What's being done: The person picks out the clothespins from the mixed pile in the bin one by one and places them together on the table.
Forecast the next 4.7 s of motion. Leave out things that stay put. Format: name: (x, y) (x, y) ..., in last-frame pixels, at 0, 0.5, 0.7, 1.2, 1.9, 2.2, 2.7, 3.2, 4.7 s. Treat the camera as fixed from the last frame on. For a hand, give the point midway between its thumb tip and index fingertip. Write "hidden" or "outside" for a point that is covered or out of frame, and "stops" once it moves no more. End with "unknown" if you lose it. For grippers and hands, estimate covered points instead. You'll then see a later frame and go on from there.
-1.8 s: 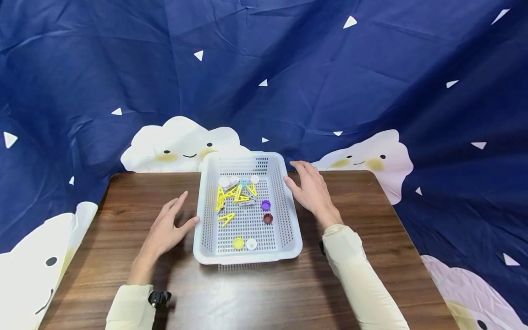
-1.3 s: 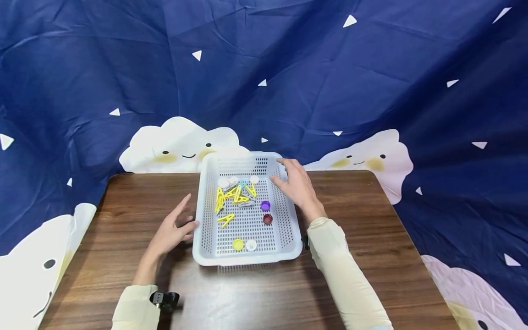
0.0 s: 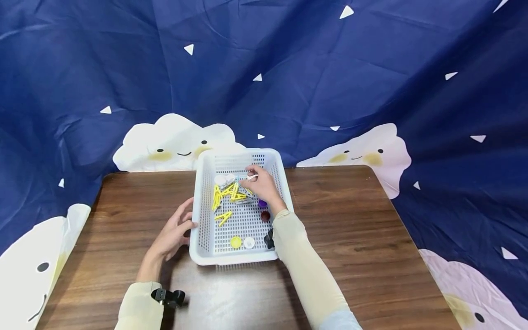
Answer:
yellow clothespin: (238, 195) (238, 195) (238, 195) (235, 196) (236, 194) (238, 188) (244, 179) (251, 177) (279, 166)
right hand: (249, 175) (244, 183) (243, 187) (241, 189) (243, 186) (245, 182) (252, 172) (258, 168) (283, 155)

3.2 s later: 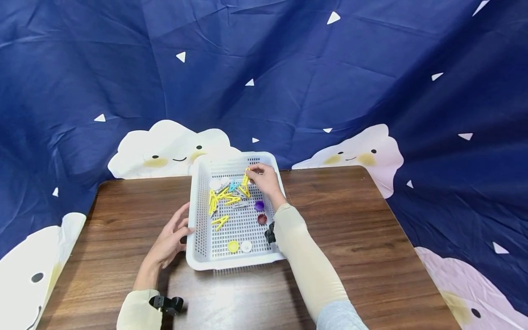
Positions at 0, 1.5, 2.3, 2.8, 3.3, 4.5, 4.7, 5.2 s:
yellow clothespin: (246, 180) (274, 168) (286, 171) (293, 176) (297, 186) (297, 203) stops
right hand: (253, 171) (277, 158) (290, 162) (296, 167) (300, 176) (303, 193) (304, 192) (307, 188)

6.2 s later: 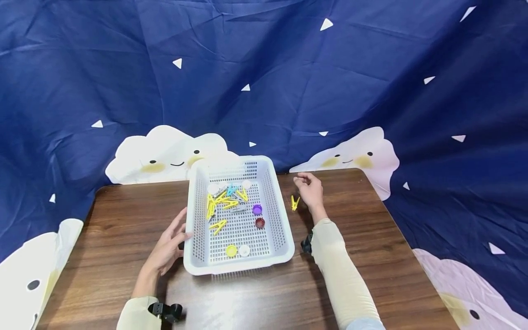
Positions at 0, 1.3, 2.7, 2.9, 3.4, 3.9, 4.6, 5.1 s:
right hand: (302, 177) (287, 162) (266, 165) (262, 169) (253, 176) (249, 183) (249, 193) (246, 195)

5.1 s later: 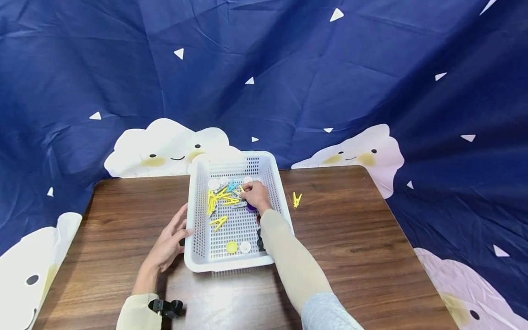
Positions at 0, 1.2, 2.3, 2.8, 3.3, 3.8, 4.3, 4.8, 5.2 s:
yellow clothespin: (243, 191) (239, 186) (245, 177) (249, 172) (255, 169) (261, 166) (269, 164) (276, 163) (283, 164)
right hand: (247, 191) (245, 185) (252, 176) (255, 171) (262, 168) (269, 164) (276, 162) (283, 162) (289, 162)

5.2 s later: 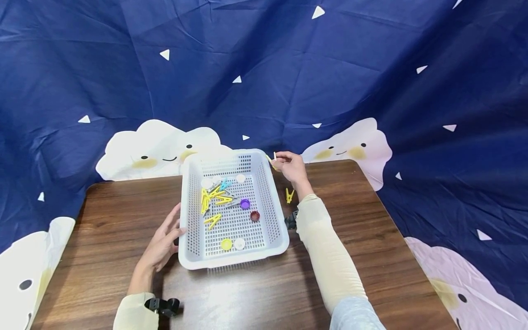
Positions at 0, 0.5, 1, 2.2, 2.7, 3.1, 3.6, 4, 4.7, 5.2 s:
yellow clothespin: (273, 160) (281, 165) (285, 172) (296, 187) stops
right hand: (280, 159) (289, 163) (293, 170) (305, 184) (305, 187) (306, 188) (306, 189) (307, 189) (306, 183) (305, 178)

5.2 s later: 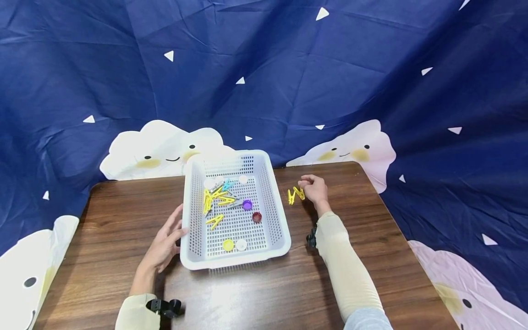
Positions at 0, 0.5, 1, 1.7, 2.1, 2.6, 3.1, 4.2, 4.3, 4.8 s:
right hand: (307, 180) (303, 174) (299, 168) (293, 159) (288, 154) (277, 150) (268, 155) (252, 169) (251, 170) (246, 176)

